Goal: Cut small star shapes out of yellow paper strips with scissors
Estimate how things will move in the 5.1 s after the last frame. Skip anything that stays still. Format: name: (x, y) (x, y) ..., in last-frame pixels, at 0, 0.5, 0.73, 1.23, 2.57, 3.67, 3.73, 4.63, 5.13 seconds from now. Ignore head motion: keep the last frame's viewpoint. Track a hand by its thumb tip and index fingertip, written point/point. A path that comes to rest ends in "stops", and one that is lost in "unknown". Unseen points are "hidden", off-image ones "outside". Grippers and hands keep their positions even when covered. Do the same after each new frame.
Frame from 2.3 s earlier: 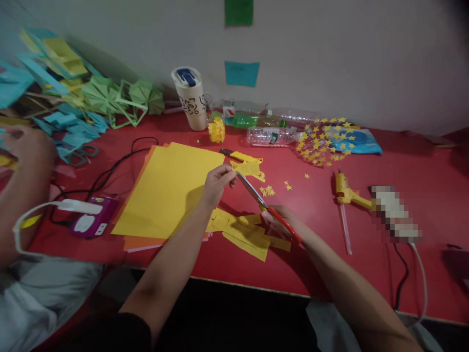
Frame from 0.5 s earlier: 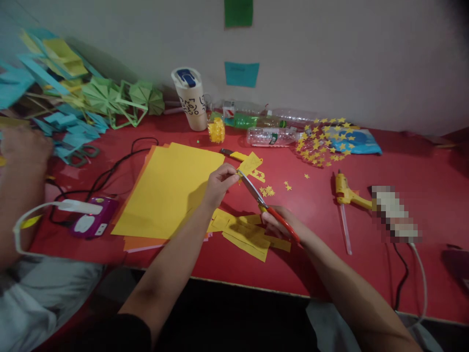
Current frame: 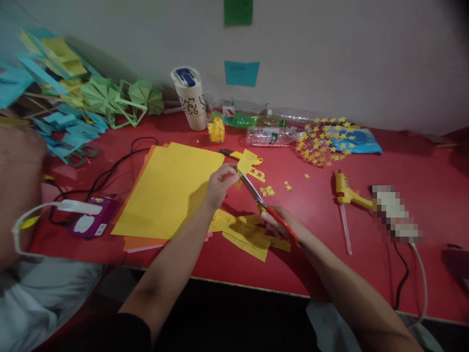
red-handled scissors: (264, 206) (264, 206) (265, 206) (264, 206) (279, 194) (289, 188) (295, 188) (284, 191) (267, 205)
yellow paper strip with star cutouts: (248, 160) (248, 160) (248, 161) (246, 162) (263, 211) (266, 196) (267, 192) (251, 181) (234, 170)
left hand: (239, 175)/(235, 181) (239, 175)/(234, 181) (239, 175)/(234, 181) (239, 175)/(234, 181) (253, 192)/(254, 194) (253, 185)/(250, 179) (250, 181)/(247, 181) (251, 182)/(245, 188) (235, 172)/(234, 177)

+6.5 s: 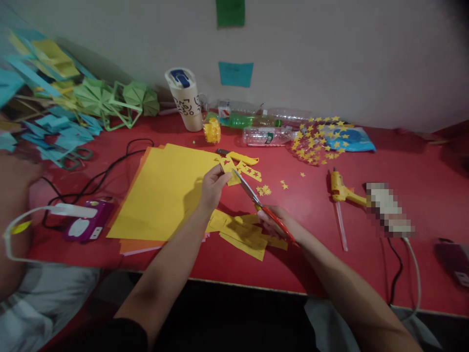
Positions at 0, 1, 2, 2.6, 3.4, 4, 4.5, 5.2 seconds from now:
left hand: (231, 173)/(232, 175) (230, 173)/(230, 176) (231, 172)/(230, 178) (232, 173)/(228, 178) (237, 177)/(230, 182) (232, 183)/(225, 183) (235, 181)/(229, 181) (238, 174)/(234, 184)

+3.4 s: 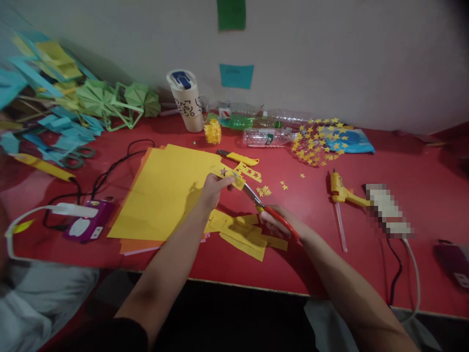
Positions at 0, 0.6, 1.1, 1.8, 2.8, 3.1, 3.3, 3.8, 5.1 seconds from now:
yellow paper strip with star cutouts: (229, 175) (228, 179) (229, 178) (226, 174) (230, 173) (230, 172) (229, 169) (235, 161) (235, 164)
left hand: (238, 178)/(231, 182) (232, 183)/(226, 183) (235, 181)/(229, 182) (239, 174)/(234, 185) (234, 174)/(229, 176) (233, 173)/(226, 175) (237, 177)/(234, 173) (231, 171)/(224, 172) (233, 172)/(227, 176)

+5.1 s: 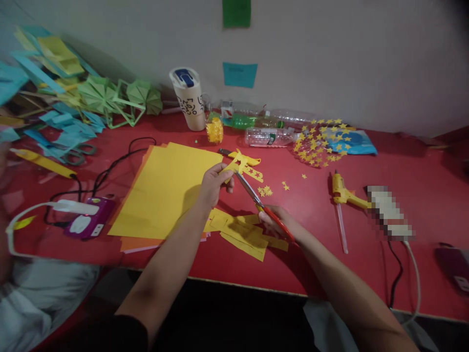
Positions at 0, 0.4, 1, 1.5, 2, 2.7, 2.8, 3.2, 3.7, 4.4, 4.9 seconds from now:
left hand: (235, 171)/(228, 175) (238, 171)/(231, 176) (237, 171)/(231, 177) (237, 172)/(230, 177) (236, 173)/(229, 177) (235, 172)/(229, 178) (235, 172)/(230, 179) (241, 174)/(233, 182) stops

